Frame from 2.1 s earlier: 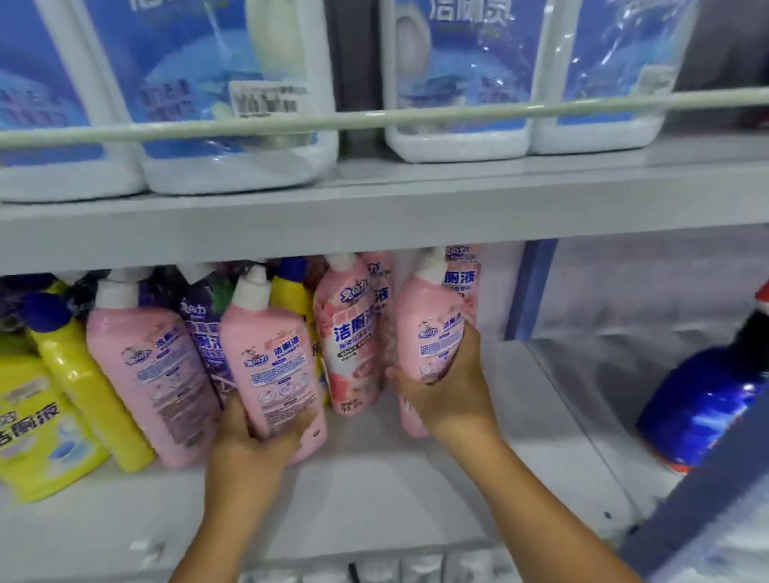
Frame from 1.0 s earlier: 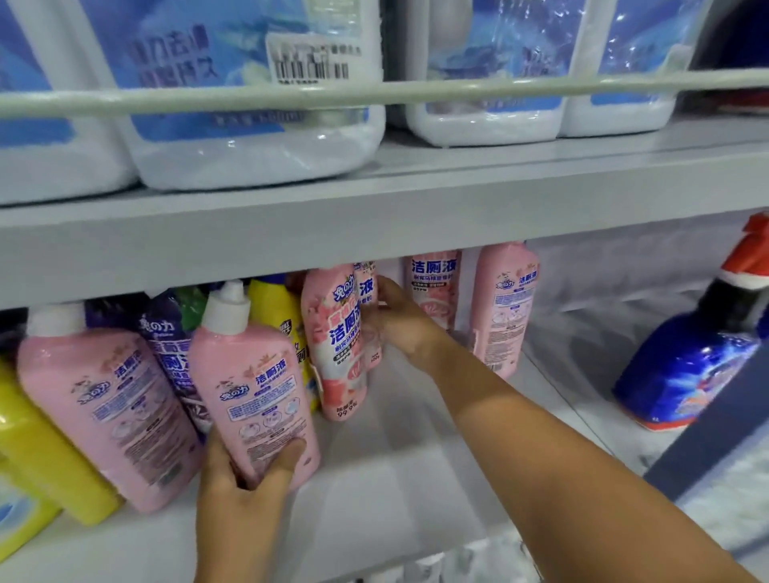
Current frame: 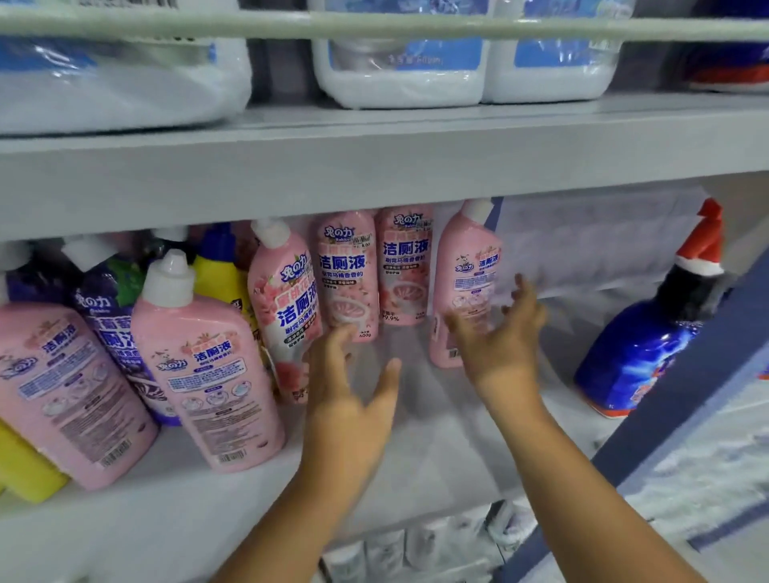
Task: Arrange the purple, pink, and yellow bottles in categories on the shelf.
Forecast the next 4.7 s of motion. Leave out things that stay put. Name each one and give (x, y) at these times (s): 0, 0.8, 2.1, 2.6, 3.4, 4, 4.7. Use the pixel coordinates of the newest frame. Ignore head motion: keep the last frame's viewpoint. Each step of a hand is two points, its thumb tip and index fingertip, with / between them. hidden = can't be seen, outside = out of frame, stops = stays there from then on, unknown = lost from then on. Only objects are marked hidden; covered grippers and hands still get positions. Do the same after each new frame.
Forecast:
pink cleaner bottle: (465, 286) (460, 266) (442, 258) (448, 250) (446, 251) stops
pink cleaner bottle: (208, 370) (208, 370) (208, 370) (208, 370) (208, 370) (213, 369) (280, 370)
pink cleaner bottle: (286, 310) (286, 310) (286, 310) (286, 310) (286, 310) (301, 314) (386, 330)
pink cleaner bottle: (348, 274) (351, 269) (330, 267) (334, 265) stops
left hand: (396, 362)/(359, 328) (382, 274)/(323, 244) (350, 282)/(305, 273) (344, 289)/(295, 281) (343, 357)/(331, 328) (241, 411)/(202, 379) (308, 458)/(278, 357)
right hand: (445, 310)/(513, 277) (460, 287)/(469, 266) (437, 287)/(459, 280) (417, 276)/(414, 277) (406, 278)/(412, 270) (291, 349)/(298, 300) (362, 408)/(398, 321)

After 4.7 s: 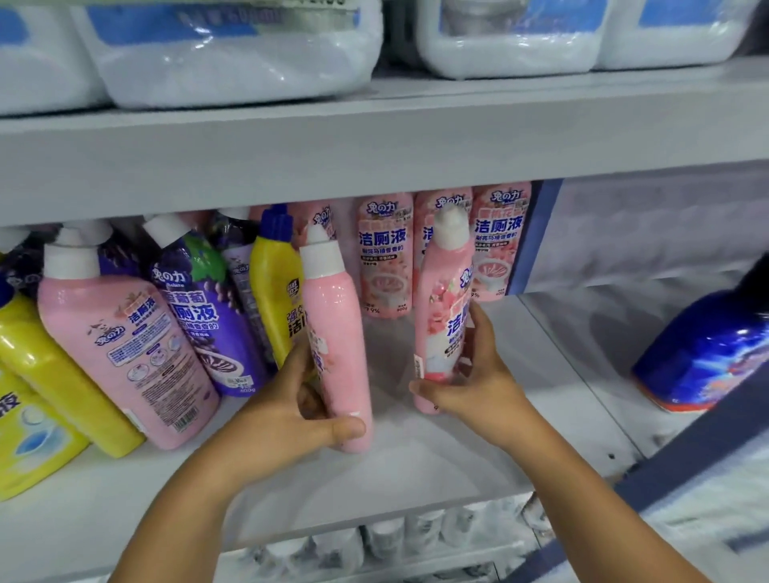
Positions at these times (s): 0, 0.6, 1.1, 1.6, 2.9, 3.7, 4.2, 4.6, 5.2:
pink cleaner bottle: (336, 349) (378, 336) (438, 264) (443, 257) (447, 267) stops
pink cleaner bottle: (442, 313) (464, 302) (514, 261) (507, 253) (505, 262) stops
yellow bottle with blue cap: (280, 288) (280, 288) (280, 288) (280, 288) (271, 322) outside outside outside outside
purple cleaner bottle: (207, 313) (207, 313) (207, 313) (207, 313) (207, 313) (198, 314) (237, 340) (1, 423) outside
left hand: (364, 433)/(332, 336) (392, 410)/(378, 340) (463, 298)/(422, 262) (442, 295)/(428, 262) (156, 401)/(114, 372) outside outside outside outside
right hand: (414, 389)/(452, 304) (452, 366)/(477, 306) (498, 304)/(522, 264) (494, 288)/(516, 249) (253, 366)/(291, 300) (202, 346)/(222, 319) (261, 377)/(260, 342) (89, 472)/(73, 415) (228, 306)/(259, 279)

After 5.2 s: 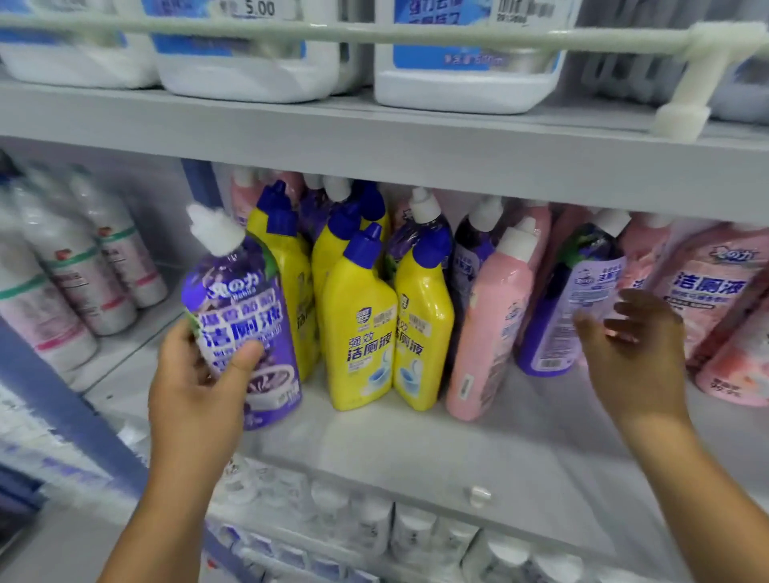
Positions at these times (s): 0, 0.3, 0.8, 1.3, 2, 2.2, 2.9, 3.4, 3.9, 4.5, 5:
pink cleaner bottle: (491, 327) (491, 327) (491, 327) (491, 327) (498, 328) (497, 327) (650, 366) (740, 367) (750, 326) (764, 310) (764, 310)
pink cleaner bottle: (639, 258) (639, 258) (639, 258) (639, 258) (639, 258) (639, 258) (639, 258) (639, 258) (639, 258) (639, 258) (630, 298)
pink cleaner bottle: hidden hidden (566, 270) (566, 270) (566, 270) (566, 270) (566, 270) (566, 270) (566, 270) (566, 270) (569, 287)
purple cleaner bottle: (243, 325) (224, 285) (292, 270) (292, 270) (292, 270) (292, 270) hidden hidden hidden hidden hidden
purple cleaner bottle: (572, 298) (570, 300) (566, 302) (583, 345) (257, 341) (265, 334) (379, 381) stops
left hand: (250, 341)/(222, 315) (240, 292)/(208, 282) (275, 341)/(272, 335) (613, 418)/(569, 356) (280, 343)/(257, 336) (279, 334)/(258, 323) (635, 420)/(617, 355) (711, 441)/(674, 360) (712, 365)/(701, 321) (678, 344)/(669, 320) (615, 231)/(580, 217)
right hand: (570, 313)/(600, 296) (527, 325)/(602, 290) (531, 331)/(577, 309) (529, 404)/(560, 355) (479, 357)/(501, 314) (476, 355)/(495, 318) (643, 391)/(636, 334) (701, 405)/(718, 346) outside outside (677, 224)/(667, 223)

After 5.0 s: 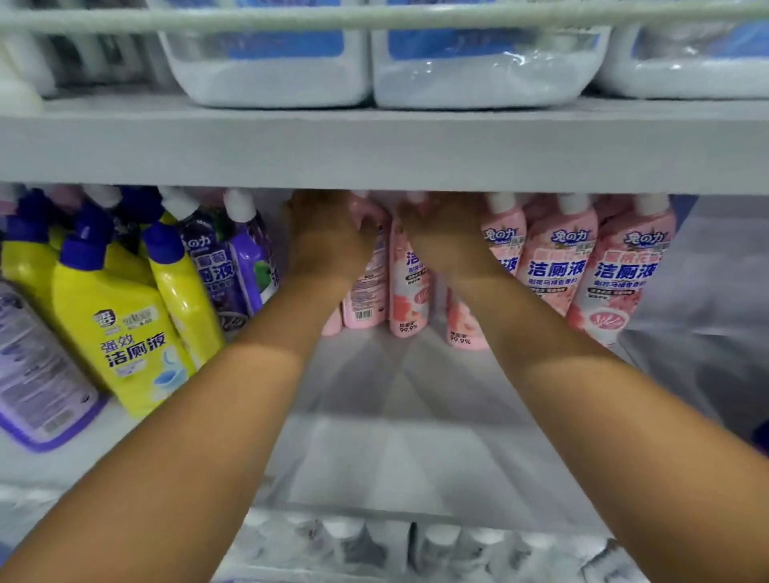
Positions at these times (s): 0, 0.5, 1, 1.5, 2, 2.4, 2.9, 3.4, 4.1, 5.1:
pink cleaner bottle: (410, 270) (412, 272) (450, 315) (487, 316) (541, 324) (622, 313) (624, 302) (640, 300) (631, 300) (627, 296)
pink cleaner bottle: (365, 267) (361, 269) (357, 307) (357, 313) (426, 328) (528, 307) (552, 294) (550, 308) stops
pink cleaner bottle: (315, 251) (315, 251) (315, 251) (315, 251) (315, 251) (315, 251) (315, 251) (319, 256) (426, 308) (486, 291)
left hand: (369, 209)/(350, 200) (389, 229)/(367, 205) (381, 252)/(348, 241) (387, 339)/(343, 282) (443, 394)/(423, 348) (546, 355)/(520, 318) (566, 347)/(528, 321) (338, 281)/(316, 276) (461, 341)/(403, 273) (496, 338)/(472, 295)
right hand: (410, 197)/(414, 198) (415, 219)/(414, 220) (467, 224)/(461, 223) (476, 322)/(488, 294) (535, 367)/(550, 334) (627, 338)/(631, 314) (641, 332)/(641, 316) (617, 333)/(633, 321) (601, 346)/(631, 328) (604, 339)/(629, 318)

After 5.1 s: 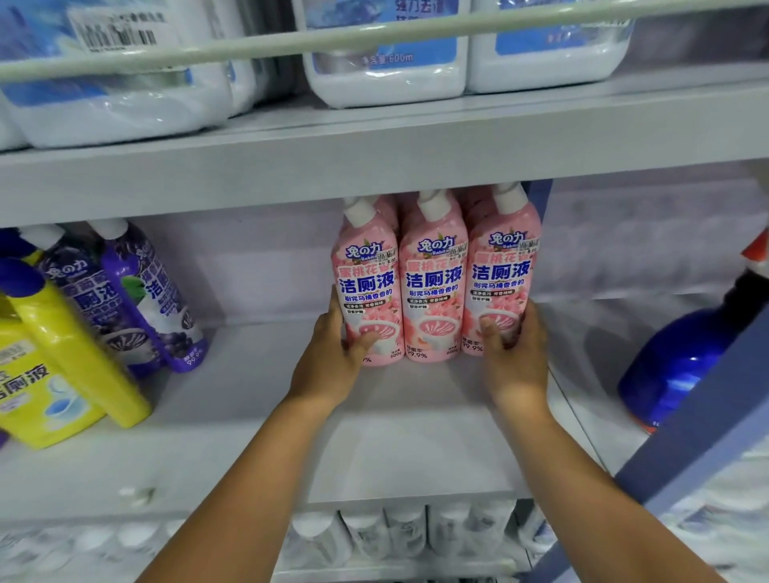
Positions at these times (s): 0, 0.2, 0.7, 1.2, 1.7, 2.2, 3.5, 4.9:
yellow bottle with blue cap: (34, 387) (34, 387) (34, 387) outside (26, 363) (89, 349) (159, 306) (15, 279)
yellow bottle with blue cap: (78, 346) (78, 346) (78, 346) (57, 348) (151, 308) (128, 247) stops
purple cleaner bottle: (96, 303) (96, 303) (96, 303) (96, 303) (96, 303) (96, 303) (44, 353) (165, 307)
left hand: (382, 329)/(361, 290) (344, 328)/(302, 304) outside outside (37, 395)/(4, 370) (105, 375)/(87, 356) (42, 315)/(22, 266) (159, 318)/(148, 283)
right hand: (485, 317)/(508, 294) (471, 333)/(509, 312) (186, 405)/(191, 376) (66, 369)/(79, 346) (180, 319)/(190, 314) (230, 301)/(256, 292) (186, 298)/(207, 278) (202, 286)/(230, 270)

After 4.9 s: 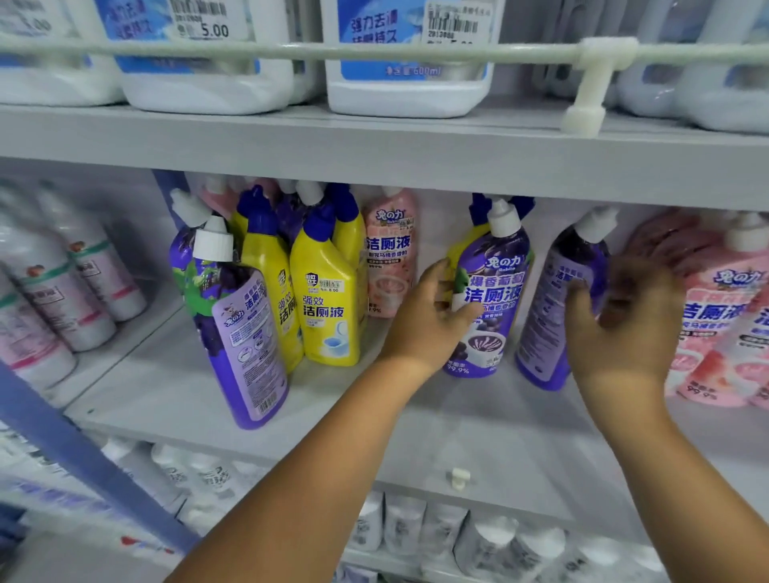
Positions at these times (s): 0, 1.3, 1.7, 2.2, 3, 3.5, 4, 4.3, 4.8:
pink cleaner bottle: (390, 252) (409, 327) (534, 347) (560, 344) stops
yellow bottle with blue cap: (272, 288) (272, 288) (272, 288) (272, 288) (310, 313) (341, 308) (358, 300) (376, 290) (371, 262)
yellow bottle with blue cap: (326, 291) (326, 291) (326, 291) (326, 291) (391, 303) (389, 273) (369, 231) stops
purple cleaner bottle: (189, 246) (189, 246) (189, 246) (189, 246) (189, 246) (189, 246) (189, 246) (189, 246) (270, 298)
purple cleaner bottle: (238, 331) (316, 318) (416, 279) (424, 240) (424, 240) (424, 240) (424, 240) hidden hidden
left hand: (476, 304)/(456, 267) (333, 358)/(314, 321) (421, 304)/(402, 275) (285, 303)/(270, 296) (307, 336)/(293, 317) (341, 332)/(332, 315) (255, 333)/(261, 318) (223, 318)/(187, 291) (299, 351)/(292, 321)
right hand: (571, 284)/(594, 272) (439, 246)/(443, 261) (556, 273)/(547, 262) (409, 326)/(407, 302) (388, 292)/(426, 267) (398, 269)/(425, 233) (343, 266)/(367, 256) (368, 251)/(395, 243) (284, 287)/(311, 242)

